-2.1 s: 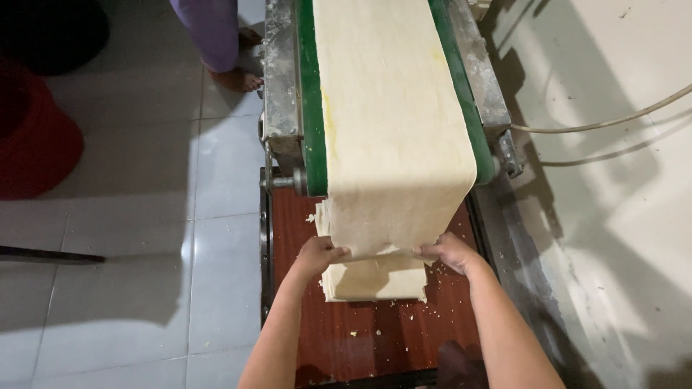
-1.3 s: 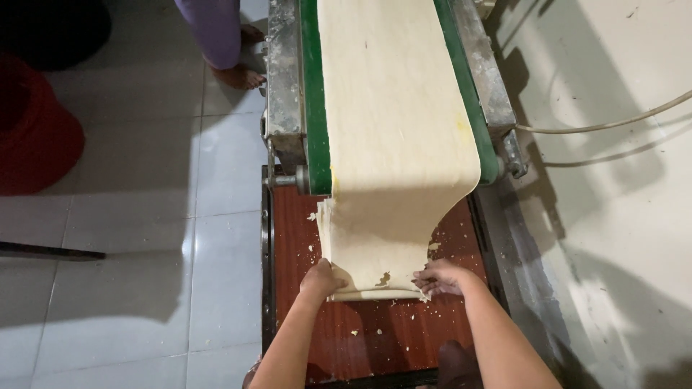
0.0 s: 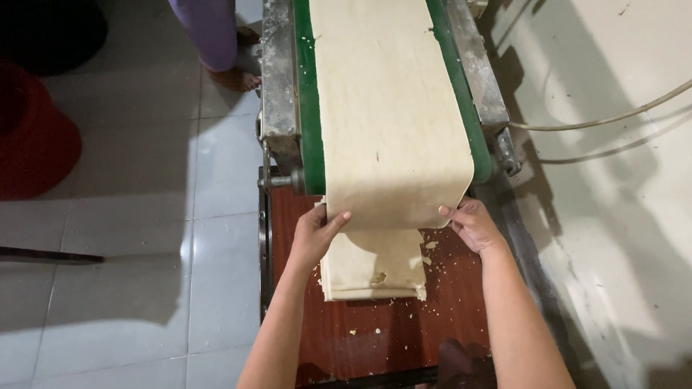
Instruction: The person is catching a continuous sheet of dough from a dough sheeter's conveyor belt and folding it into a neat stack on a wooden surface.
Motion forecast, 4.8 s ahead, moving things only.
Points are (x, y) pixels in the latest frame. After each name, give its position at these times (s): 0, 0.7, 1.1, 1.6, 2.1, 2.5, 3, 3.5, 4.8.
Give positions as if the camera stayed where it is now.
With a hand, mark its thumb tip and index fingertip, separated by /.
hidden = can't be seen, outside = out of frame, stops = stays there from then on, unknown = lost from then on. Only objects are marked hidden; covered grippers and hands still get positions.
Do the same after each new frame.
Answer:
left hand: (349, 214)/(341, 222) (349, 230)/(341, 242) (350, 253)/(339, 257) (332, 280)/(328, 278) (323, 269)/(318, 267) (347, 212)/(317, 191) (353, 218)/(347, 221) (346, 233)/(343, 239) (331, 263)/(318, 260)
right hand: (438, 208)/(440, 201) (420, 239)/(421, 229) (412, 261)/(419, 251) (413, 286)/(429, 277) (416, 258)/(428, 251) (434, 201)/(438, 191) (421, 214)/(429, 210) (417, 245)/(417, 233) (419, 269)/(429, 269)

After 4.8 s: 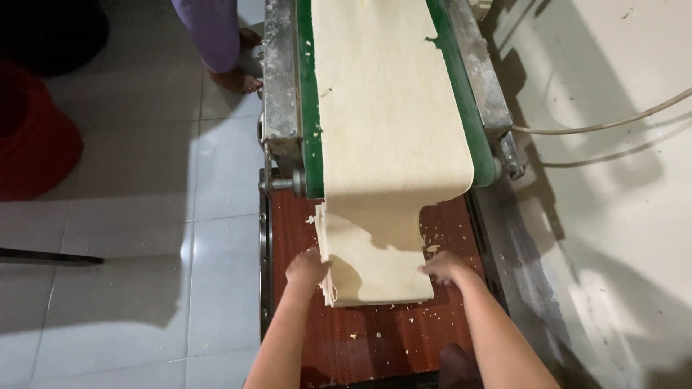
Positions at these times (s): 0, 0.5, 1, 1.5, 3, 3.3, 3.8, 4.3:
left hand: (332, 264)/(318, 261) (354, 215)/(331, 204) (357, 222)/(345, 227) (354, 243)/(348, 243) (336, 244)/(317, 227) (354, 221)/(329, 202) (348, 224)/(338, 235) (349, 256)/(337, 258)
right hand: (420, 271)/(430, 271) (436, 202)/(441, 192) (429, 217)/(431, 203) (419, 251)/(420, 238) (420, 244)/(440, 231) (429, 208)/(441, 190) (424, 236)/(430, 231) (410, 260)/(412, 255)

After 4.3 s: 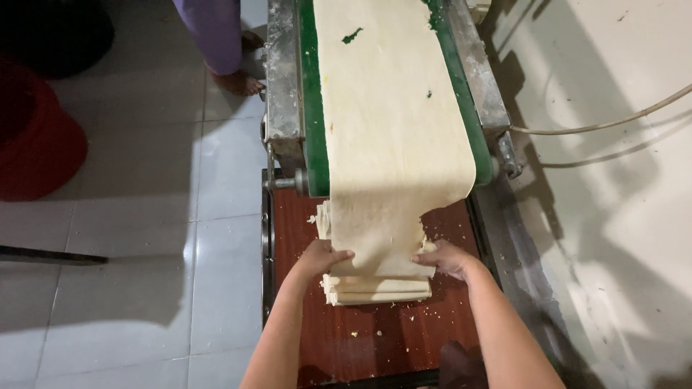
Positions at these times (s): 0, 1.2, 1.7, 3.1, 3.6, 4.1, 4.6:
left hand: (349, 256)/(338, 258) (334, 273)/(316, 273) (357, 223)/(334, 204) (349, 282)/(333, 277) (347, 289)/(322, 278) (341, 235)/(321, 216) (357, 215)/(344, 219)
right hand: (409, 260)/(412, 255) (416, 269)/(421, 268) (427, 206)/(434, 195) (416, 282)/(429, 275) (413, 279)/(423, 270) (420, 234)/(435, 213) (430, 203)/(437, 193)

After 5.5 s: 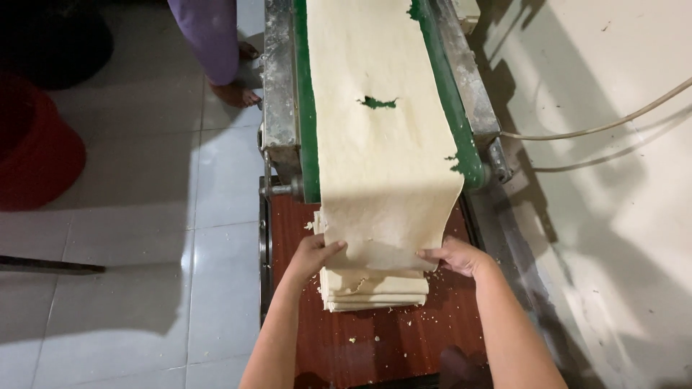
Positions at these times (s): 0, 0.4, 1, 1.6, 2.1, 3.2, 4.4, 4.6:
left hand: (344, 245)/(341, 249) (343, 273)/(335, 273) (345, 288)/(320, 284) (332, 236)/(313, 220) (349, 228)/(341, 234) (341, 286)/(330, 284) (332, 259)/(316, 246) (346, 227)/(323, 206)
right hand: (418, 255)/(418, 247) (414, 277)/(418, 268) (411, 281)/(417, 275) (423, 232)/(442, 218) (431, 218)/(432, 210) (412, 274)/(417, 265) (412, 251)/(434, 230) (434, 212)/(442, 203)

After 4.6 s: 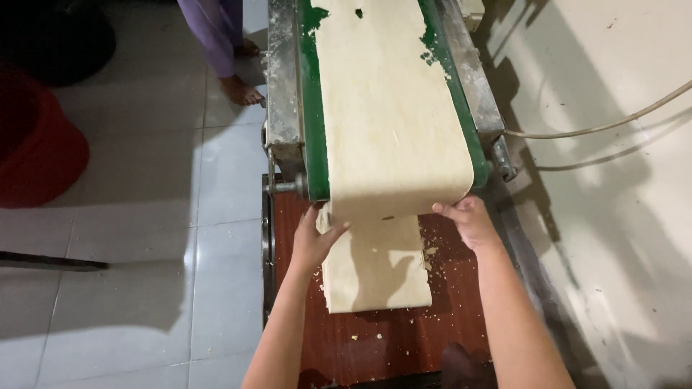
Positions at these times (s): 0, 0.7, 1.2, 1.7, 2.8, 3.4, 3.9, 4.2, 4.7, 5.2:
left hand: (351, 226)/(327, 204) (349, 237)/(345, 242) (351, 267)/(341, 270) (349, 288)/(325, 281) (360, 222)/(348, 213) (354, 244)/(349, 248) (349, 274)/(338, 274) (353, 293)/(330, 285) (353, 294)/(322, 286) (337, 238)/(314, 216)
right hand: (438, 211)/(446, 202) (422, 242)/(422, 229) (414, 270)/(421, 258) (421, 274)/(426, 271) (438, 211)/(441, 211) (424, 236)/(422, 230) (417, 269)/(418, 265) (416, 284)/(424, 281) (413, 285)/(429, 283) (423, 235)/(445, 219)

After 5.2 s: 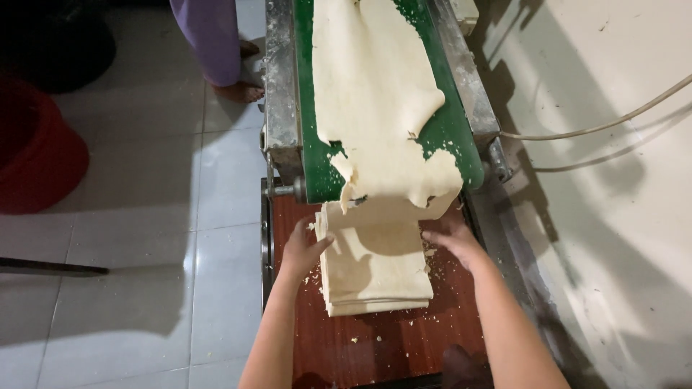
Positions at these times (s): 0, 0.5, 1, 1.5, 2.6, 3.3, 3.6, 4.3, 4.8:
pale dough sheet: (385, 169) (382, 168) (387, 167) (387, 168) (370, 164) (385, 167) stops
left hand: (334, 240)/(311, 218) (348, 244)/(345, 237) (343, 278)/(342, 274) (350, 289)/(340, 276) (352, 232)/(345, 234) (354, 263)/(341, 266) (355, 265)/(338, 275) (351, 284)/(325, 280) (349, 222)/(326, 213)
right hand: (419, 236)/(442, 219) (423, 233)/(424, 227) (413, 266)/(413, 259) (408, 273)/(413, 266) (422, 228)/(423, 221) (408, 261)/(407, 253) (413, 271)/(415, 267) (409, 285)/(421, 282) (423, 210)/(442, 197)

